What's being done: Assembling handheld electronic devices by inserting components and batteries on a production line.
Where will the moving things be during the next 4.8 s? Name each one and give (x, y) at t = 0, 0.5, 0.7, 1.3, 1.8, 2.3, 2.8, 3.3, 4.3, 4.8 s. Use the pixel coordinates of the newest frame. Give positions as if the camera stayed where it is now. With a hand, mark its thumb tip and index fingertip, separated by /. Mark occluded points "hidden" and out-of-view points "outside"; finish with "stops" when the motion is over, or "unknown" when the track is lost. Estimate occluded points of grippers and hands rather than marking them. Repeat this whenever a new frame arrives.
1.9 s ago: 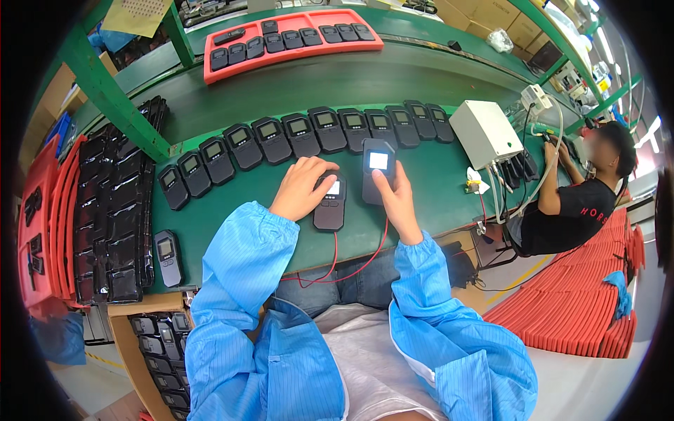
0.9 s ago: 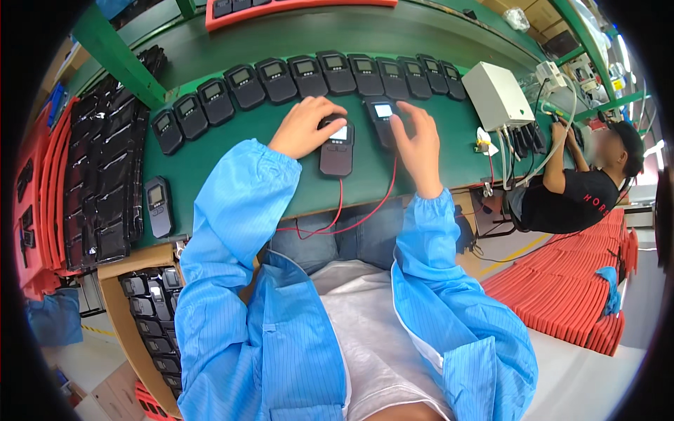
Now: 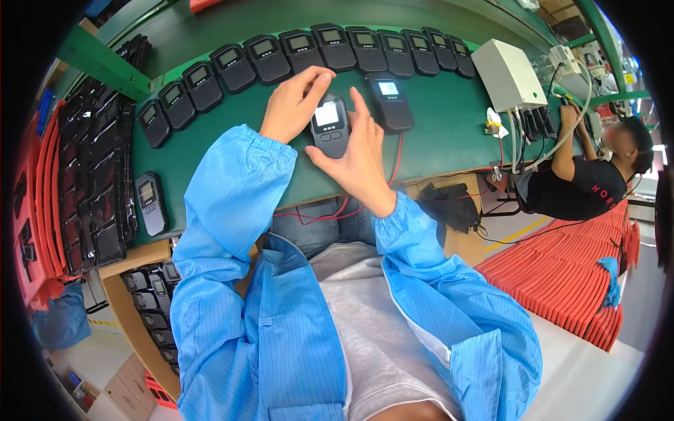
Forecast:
black handheld device with screen: (329, 124) (354, 123) (363, 103) (363, 116) (345, 117) (327, 27) (263, 5) outside stops
black handheld device with screen: (151, 203) (151, 203) (151, 203) (151, 203) (151, 203) (151, 203) (151, 203) (190, 170) (320, 96) (315, 96)
yellow-green battery connector with red wire: hidden hidden hidden hidden hidden (338, 124) (334, 128) (336, 134) (334, 116) (327, 105)
left hand: (328, 80)/(328, 80) (334, 83)/(345, 85) (335, 82)/(350, 80) (325, 83)/(345, 89) (332, 78)/(349, 95) (253, 15)/(279, 22) (250, 4)/(233, 10) (166, 159)/(149, 147) (332, 137)/(320, 87) (340, 132)/(326, 89)
right hand: (316, 151)/(357, 91) (336, 129)/(363, 91) (353, 104)/(350, 89) (352, 109)/(343, 99) (373, 102)/(350, 91) (351, 109)/(340, 105) (328, 121)/(326, 119) (324, 133)/(321, 125) (341, 122)/(337, 100) (337, 127)/(330, 105)

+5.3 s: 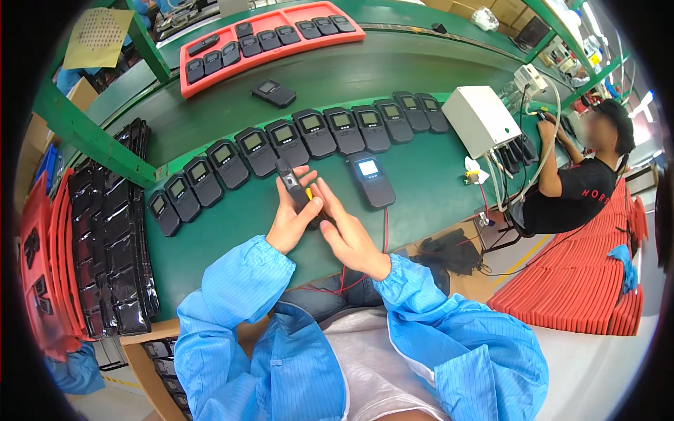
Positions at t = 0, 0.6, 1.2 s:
black handheld device with screen: (297, 194) (309, 197) (313, 201)
left hand: (322, 203)/(303, 168) (336, 217)/(313, 180) (325, 203)/(327, 184)
right hand: (318, 223)/(325, 179) (318, 231)/(326, 195) (324, 215)/(323, 191)

